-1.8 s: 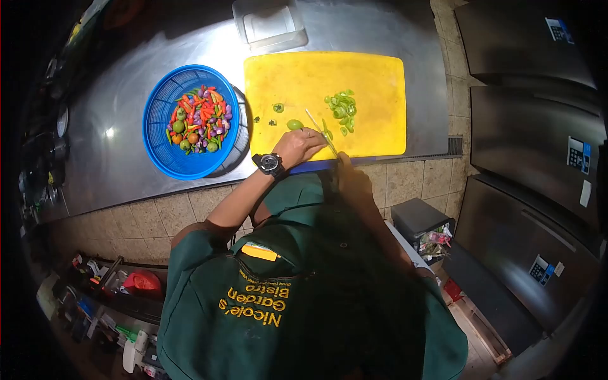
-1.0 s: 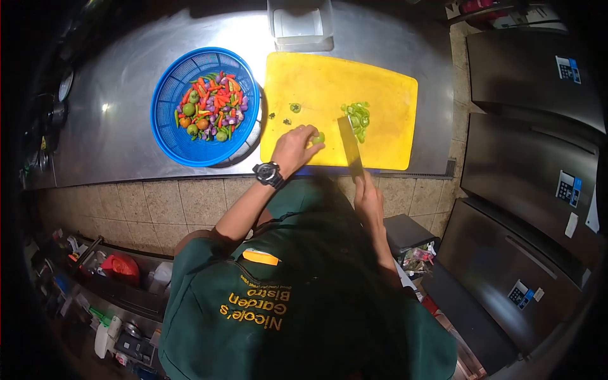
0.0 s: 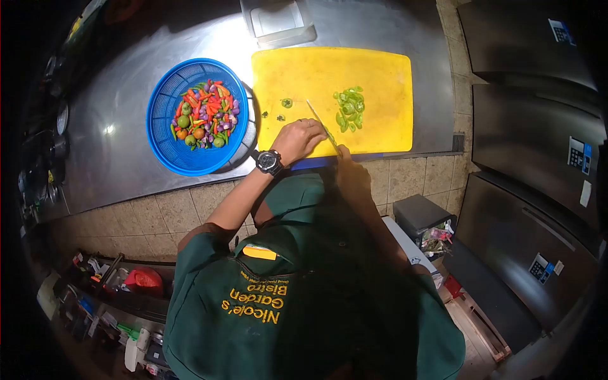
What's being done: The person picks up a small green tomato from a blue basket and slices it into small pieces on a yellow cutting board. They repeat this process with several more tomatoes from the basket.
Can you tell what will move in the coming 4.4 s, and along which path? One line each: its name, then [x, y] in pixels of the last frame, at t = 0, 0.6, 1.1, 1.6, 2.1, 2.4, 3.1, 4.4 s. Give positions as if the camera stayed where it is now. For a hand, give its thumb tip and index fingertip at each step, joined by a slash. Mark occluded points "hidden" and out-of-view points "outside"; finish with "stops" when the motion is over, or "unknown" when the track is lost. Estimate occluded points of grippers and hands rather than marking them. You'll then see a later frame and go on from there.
kitchen knife: [324, 127] [320, 107] [321, 125] [325, 115] [317, 123] [329, 115] [350, 126] [348, 127]
small green tomato: [183, 122] [183, 122] [183, 122] [183, 122] [183, 122] [183, 122] [183, 122] [278, 108]
left hand: [323, 137]/[323, 134] [321, 137]/[321, 135] [319, 137]/[320, 136] [316, 139]/[319, 136] [315, 138]/[318, 136] [319, 137]/[321, 133] [219, 147]/[214, 140] [282, 115]/[279, 101]
right hand: [336, 162]/[341, 148] [334, 140]/[337, 128] [338, 164]/[339, 149] [341, 148]/[339, 140] [330, 159]/[334, 146] [341, 148]/[343, 141] [363, 153]/[365, 143] [353, 164]/[361, 152]

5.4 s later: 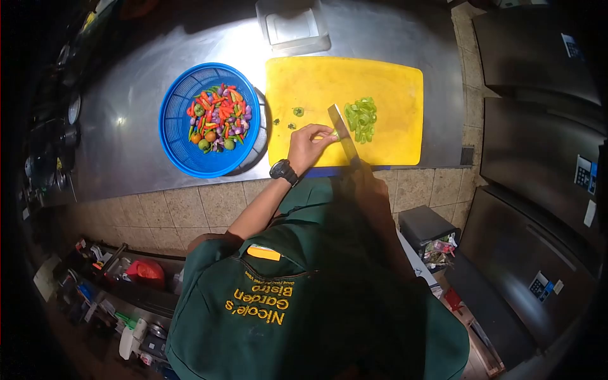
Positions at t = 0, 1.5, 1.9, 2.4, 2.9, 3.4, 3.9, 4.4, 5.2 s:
kitchen knife: [343, 135] [341, 131] [334, 137] [327, 127] [327, 131] [329, 136] [328, 127] [335, 125] [347, 136]
small green tomato: [333, 135] [332, 143] [334, 145] [334, 142] [335, 145] hidden hidden hidden [318, 135]
left hand: [335, 138]/[329, 132] [338, 150]/[330, 136] [335, 150]/[332, 146] [334, 149]/[330, 146] [333, 148]/[330, 145] [329, 150]/[329, 147] [322, 150]/[328, 147] [328, 145]/[331, 143] [321, 136]/[321, 131]
right hand: [355, 174]/[358, 161] [351, 164]/[354, 156] [351, 171]/[351, 160] [346, 163]/[347, 148] [343, 164]/[344, 151] [348, 175]/[351, 162] [344, 162]/[346, 151] [345, 159]/[348, 150] [362, 167]/[363, 160]

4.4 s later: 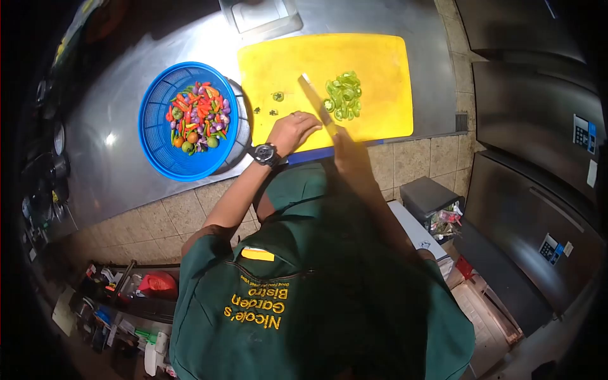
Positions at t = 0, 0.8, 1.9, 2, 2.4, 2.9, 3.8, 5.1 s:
kitchen knife: [318, 104] [333, 115] [327, 107] [327, 109] [331, 119] [327, 105] [321, 102] [314, 97]
small green tomato: hidden [302, 117] [328, 128] [329, 127] [325, 129] [327, 125] [330, 118] hidden
left hand: [314, 126]/[317, 124] [305, 118]/[304, 113] [329, 134]/[325, 124] [330, 135]/[326, 126] [331, 133]/[324, 128] [322, 122]/[328, 117] [323, 125]/[328, 120] [318, 122]/[324, 118]
right hand: [334, 138]/[335, 129] [353, 144]/[353, 137] [347, 146]/[347, 128] [348, 149]/[347, 127] [350, 163]/[350, 145] [345, 153]/[347, 130] [347, 146]/[343, 127] [337, 137]/[334, 122]

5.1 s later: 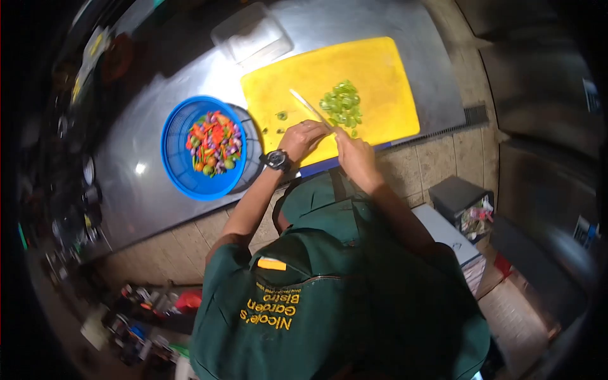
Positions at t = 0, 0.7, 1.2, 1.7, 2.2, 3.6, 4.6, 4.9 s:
kitchen knife: [313, 111] [328, 117] [334, 114] [335, 121] [325, 129] [317, 138] [305, 120] [346, 111]
small green tomato: [208, 170] [205, 172] [203, 173] [315, 132] [315, 135] [317, 139] [311, 139] [320, 130]
left hand: [322, 134]/[327, 129] [218, 169]/[210, 158] [206, 174]/[194, 167] [323, 137]/[315, 124] [316, 141]/[309, 134] [314, 145]/[312, 140] [310, 144]/[307, 138] [322, 134]/[317, 124]
right hand: [340, 146]/[337, 132] [350, 139]/[350, 132] [351, 139]/[354, 133] [351, 150]/[351, 141] [345, 157]/[344, 148] [344, 173]/[340, 155] [330, 147]/[329, 137] [358, 144]/[361, 133]

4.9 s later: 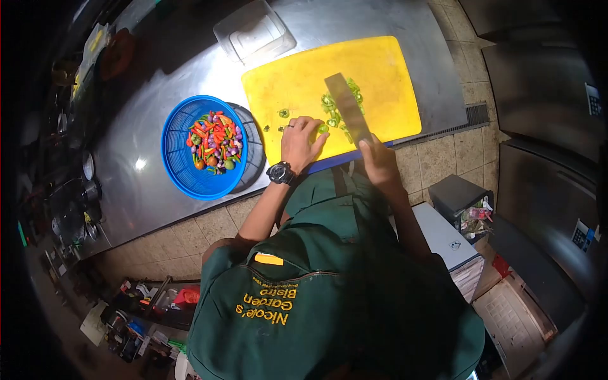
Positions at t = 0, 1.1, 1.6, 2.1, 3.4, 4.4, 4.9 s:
kitchen knife: [349, 110] [340, 128] [329, 131] [318, 121] [318, 124] [320, 110] [332, 110]
small green tomato: [322, 129] [314, 141] hidden hidden hidden [328, 135] hidden
left hand: [324, 133]/[320, 123] [315, 148]/[312, 142] [329, 142]/[328, 136] [328, 142]/[330, 135] [323, 143]/[326, 138] [319, 143]/[324, 137] [332, 127]/[331, 123]
right hand: [361, 145]/[364, 133] [363, 158]/[361, 146] [358, 165]/[355, 146] [351, 154]/[346, 137] [342, 158]/[340, 140] [338, 143]/[338, 131] [349, 144]/[350, 133]

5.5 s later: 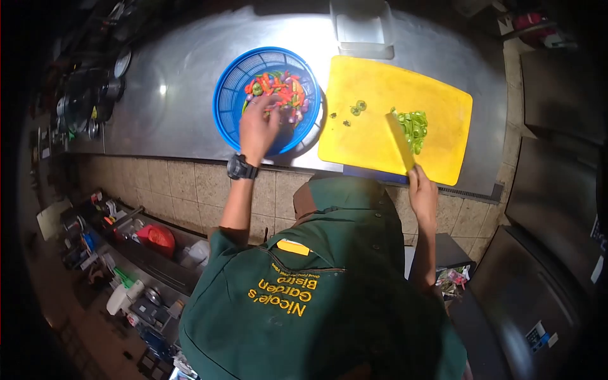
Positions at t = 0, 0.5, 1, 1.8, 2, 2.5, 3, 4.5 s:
kitchen knife: [401, 142] [384, 141] [388, 147] [390, 149] [381, 147] [380, 158] [380, 162] [404, 156]
small orange tomato: [248, 115] [248, 115] [252, 106] [372, 148] [373, 149] [370, 153] [373, 151] [366, 135]
left hand: [277, 108]/[278, 99] [279, 131]/[271, 123] [253, 115]/[249, 103] [374, 152]/[370, 142] [373, 158]/[370, 147] [371, 158]/[367, 151] [372, 158]/[368, 150] [374, 138]/[369, 127]
right hand: [414, 172]/[415, 162] [393, 170]/[399, 163] [391, 177]/[395, 170] [399, 184]/[401, 174] [396, 183]/[399, 171] [400, 187]/[399, 174] [401, 198]/[397, 181] [409, 187]/[408, 178]

